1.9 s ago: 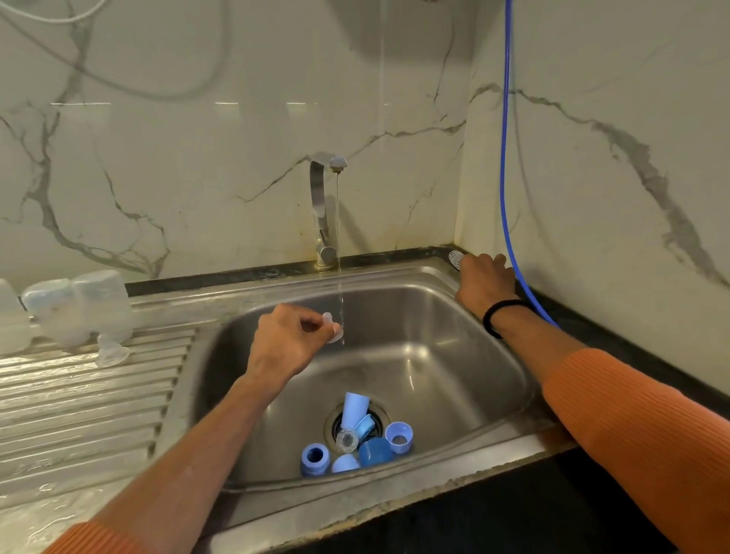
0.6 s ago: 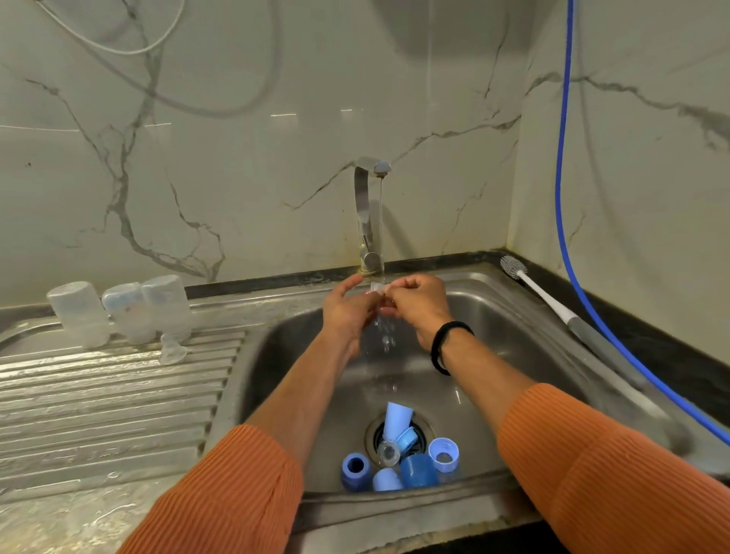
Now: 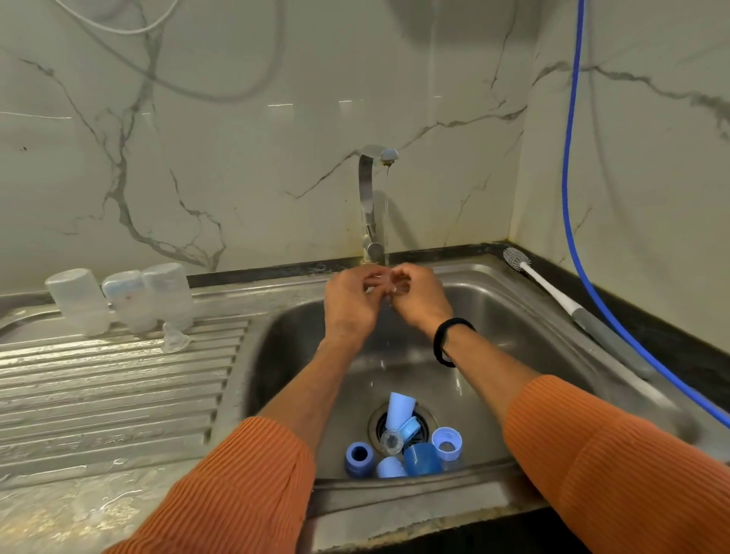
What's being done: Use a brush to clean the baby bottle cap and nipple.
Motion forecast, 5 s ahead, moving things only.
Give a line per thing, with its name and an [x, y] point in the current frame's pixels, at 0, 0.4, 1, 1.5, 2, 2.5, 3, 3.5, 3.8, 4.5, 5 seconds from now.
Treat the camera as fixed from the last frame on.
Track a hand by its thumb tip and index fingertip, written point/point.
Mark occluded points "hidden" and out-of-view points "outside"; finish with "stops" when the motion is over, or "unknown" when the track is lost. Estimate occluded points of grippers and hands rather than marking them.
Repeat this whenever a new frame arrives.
clear silicone nipple: [388, 282] [397, 279] [378, 283] [307, 329] [131, 336] [118, 354] stops
clear silicone nipple: [391, 441] [391, 441] [391, 441] [391, 441] [391, 441] [391, 441] [391, 441] [391, 441] [391, 441] [388, 325] [385, 287]
left hand: [388, 283]/[388, 267] [380, 279]/[388, 264] [379, 302]/[377, 312] [223, 327]/[221, 317] [80, 347]/[101, 331] [61, 362]/[55, 344] [160, 326]/[164, 324] [398, 383]/[392, 384] [374, 412]/[375, 420] [389, 331]/[391, 325] [382, 293]/[392, 290]
right hand: [389, 294]/[383, 283] [397, 284]/[386, 272] [389, 280]/[378, 272] [302, 318]/[299, 314] [128, 329]/[128, 317] [108, 348]/[112, 338] [261, 317]/[267, 315] [454, 423]/[444, 414] [414, 422]/[416, 410] [391, 328]/[394, 328] [384, 289]/[388, 286]

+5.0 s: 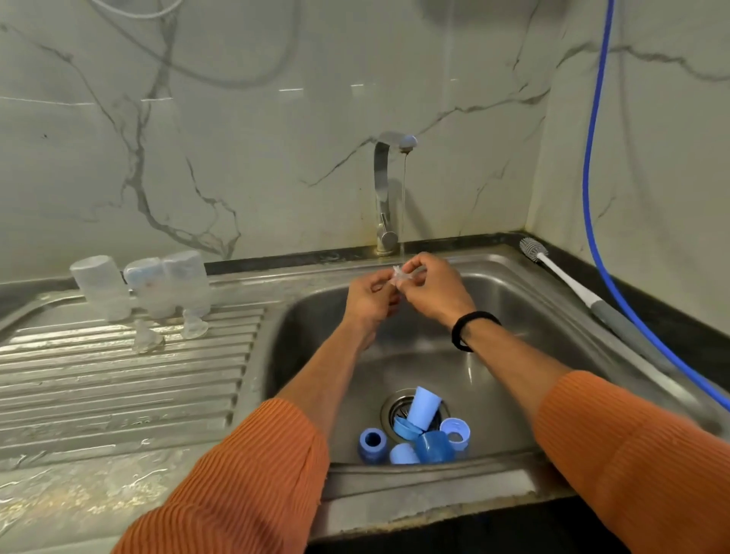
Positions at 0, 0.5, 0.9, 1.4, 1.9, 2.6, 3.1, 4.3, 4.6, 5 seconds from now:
grey and white bottle brush: [594, 302] [594, 302] [594, 302] [587, 295] [567, 277] [463, 309] [424, 324] [434, 319] [401, 317] [416, 311]
clear silicone nipple: [400, 276] [399, 260] [405, 263] [405, 272] [398, 275] [320, 287] [327, 270] [313, 254] [312, 276] [324, 276]
left hand: [397, 283]/[407, 280] [398, 267]/[402, 266] [398, 266]/[400, 256] [407, 266]/[399, 263] [391, 268]/[391, 268] [327, 277]/[333, 289] [327, 262]/[326, 263] [313, 262]/[318, 260] [310, 280]/[317, 276] [320, 271]/[315, 272]
right hand: [400, 278]/[403, 275] [401, 259]/[398, 260] [409, 268]/[396, 275] [534, 264]/[538, 255] [538, 250]/[530, 245] [391, 291]/[381, 283] [381, 293]/[378, 291] [377, 281]/[364, 278] [358, 286]/[352, 284] [377, 275]/[370, 283]

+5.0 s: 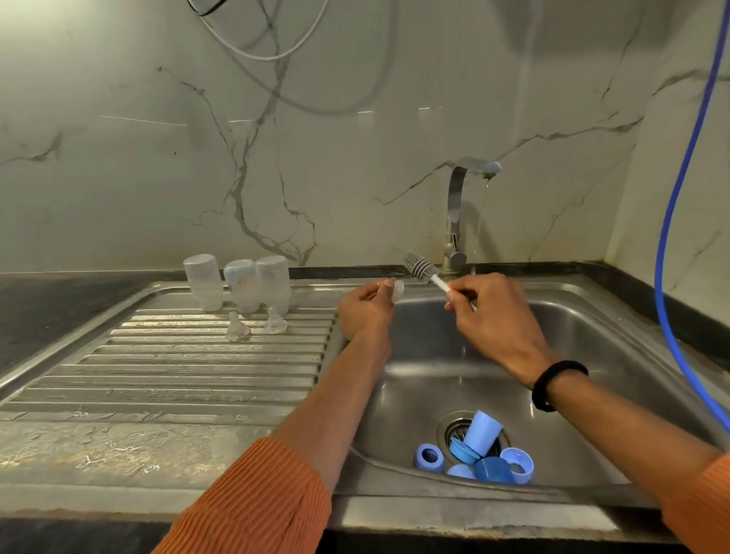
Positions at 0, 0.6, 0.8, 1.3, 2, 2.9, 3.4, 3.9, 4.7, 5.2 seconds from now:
grey and white bottle brush: [497, 330] [482, 351] [454, 355] [482, 350] [654, 326] [695, 334] stops
clear silicone nipple: [396, 289] [403, 288] [371, 290] [412, 282] [449, 304] [445, 304] [461, 303] [465, 292] stops
left hand: [392, 283]/[387, 284] [406, 292]/[408, 292] [377, 296]/[369, 298] [416, 290]/[411, 289] [445, 311]/[439, 309] [441, 308]/[433, 306] [455, 311]/[450, 306] [461, 303]/[471, 304] [466, 297]/[466, 291] [460, 277]/[456, 280]
right hand: [451, 292]/[443, 300] [441, 310]/[438, 325] [417, 319]/[413, 333] [445, 319]/[438, 328] [594, 295]/[583, 282] [629, 309]/[623, 304] [596, 302]/[592, 298] [478, 306]/[472, 283] [472, 287]/[472, 273] [472, 290]/[461, 286]

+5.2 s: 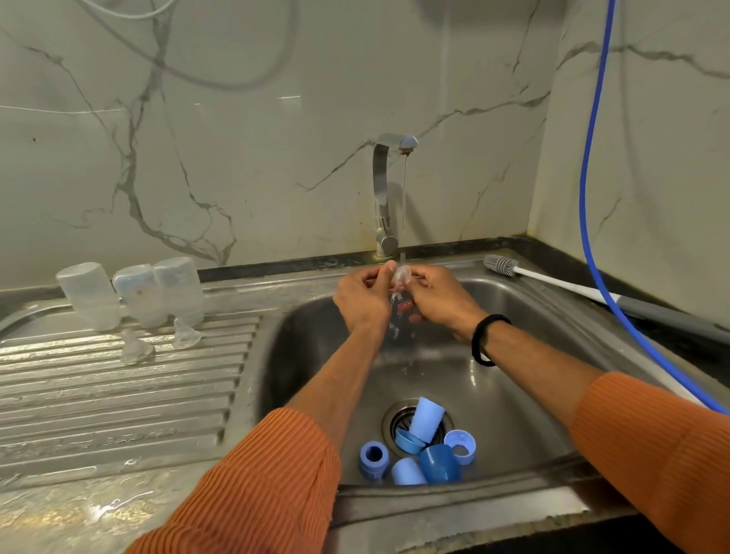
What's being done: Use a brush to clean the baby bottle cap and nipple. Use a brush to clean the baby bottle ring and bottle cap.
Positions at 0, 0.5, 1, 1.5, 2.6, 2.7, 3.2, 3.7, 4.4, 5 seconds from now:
clear silicone nipple: [400, 276] [399, 276] [405, 269] [409, 270] [255, 328] [207, 335] [64, 347] [73, 351] [84, 357] [84, 357]
left hand: [389, 263]/[387, 266] [391, 273]/[386, 264] [409, 281]/[398, 275] [398, 273]/[394, 264] [240, 321]/[242, 306] [191, 329]/[197, 314] [46, 351]/[61, 328] [29, 344]/[42, 311] [395, 371]/[396, 370] [377, 460]/[379, 444]
right hand: [403, 276]/[392, 272] [403, 286]/[402, 268] [411, 271]/[406, 257] [417, 276]/[414, 263] [239, 326]/[252, 326] [197, 335]/[210, 330] [56, 348]/[64, 330] [85, 327]/[95, 314] [426, 374]/[425, 374] [424, 412]/[417, 421]

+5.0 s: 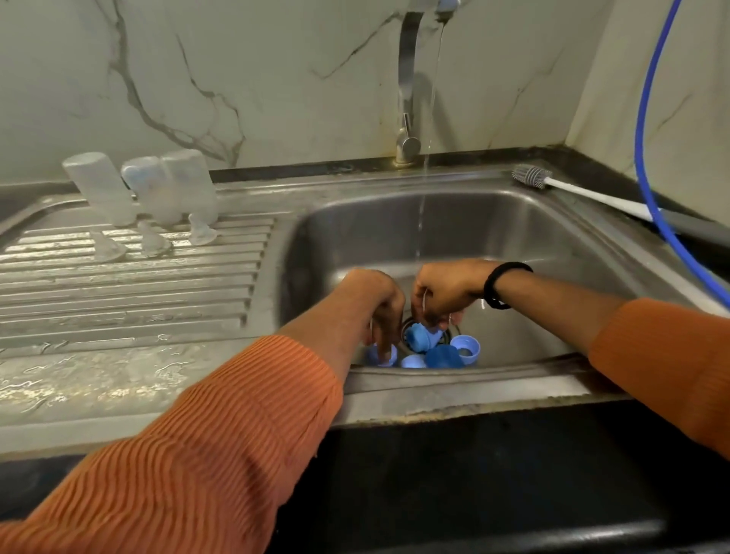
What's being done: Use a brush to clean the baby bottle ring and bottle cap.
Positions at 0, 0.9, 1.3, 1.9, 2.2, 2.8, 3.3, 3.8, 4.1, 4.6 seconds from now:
grey and white bottle brush: [641, 211] [641, 211] [641, 211] [641, 211] [641, 211] [641, 211] [648, 209] [525, 210] [504, 231] [521, 206]
periwinkle blue bottle ring: [381, 355] [415, 275] [419, 176] [424, 180] [427, 177] [419, 171] [424, 168] [356, 207] [363, 196] [365, 183]
left hand: [387, 355]/[388, 343] [411, 276]/[398, 275] [409, 182]/[410, 165] [416, 176]/[417, 158] [416, 180]/[410, 160] [411, 164]/[421, 173] [424, 156]/[415, 166] [348, 201]/[361, 208] [357, 187]/[368, 197] [357, 171]/[368, 184]
right hand: [434, 318]/[426, 325] [410, 296]/[404, 272] [419, 174]/[408, 180] [420, 154]/[423, 177] [422, 155]/[420, 171] [444, 162]/[459, 170] [602, 183]/[596, 180] [446, 196]/[446, 212] [432, 203]/[410, 200] [444, 188]/[434, 196]

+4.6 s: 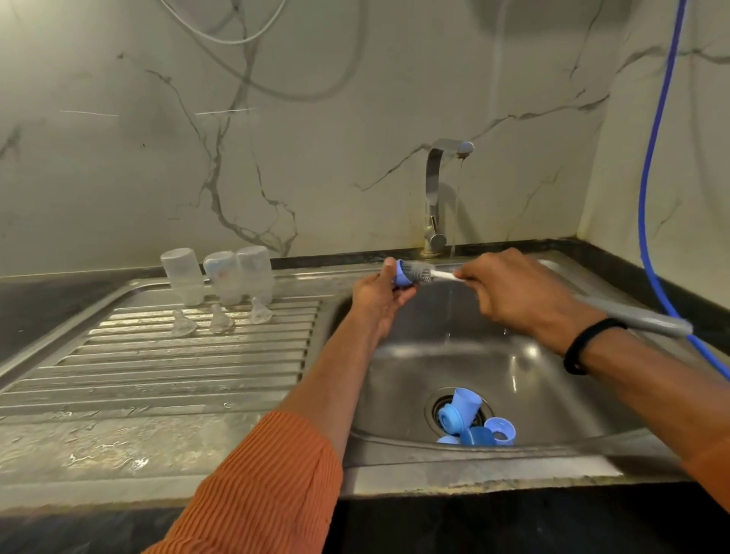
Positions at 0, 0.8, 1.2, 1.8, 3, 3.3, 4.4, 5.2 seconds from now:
grey and white bottle brush: [538, 297] [507, 304] [480, 320] [477, 325] [478, 341] [471, 339] [493, 330] [477, 340]
periwinkle blue bottle ring: [401, 274] [381, 269] [390, 270] [388, 271] [387, 280] [368, 283] [395, 267] [385, 280]
left hand: [394, 263]/[403, 273] [373, 262]/[385, 272] [388, 261]/[393, 269] [391, 260]/[391, 269] [371, 256]/[388, 275] [339, 268]/[373, 284] [401, 269]/[395, 265] [387, 259]/[385, 273]
right hand: [471, 280]/[462, 285] [451, 285]/[430, 273] [443, 285]/[427, 269] [443, 288]/[430, 273] [437, 299]/[424, 287] [428, 301]/[415, 289] [454, 287]/[444, 281] [436, 293]/[425, 281]

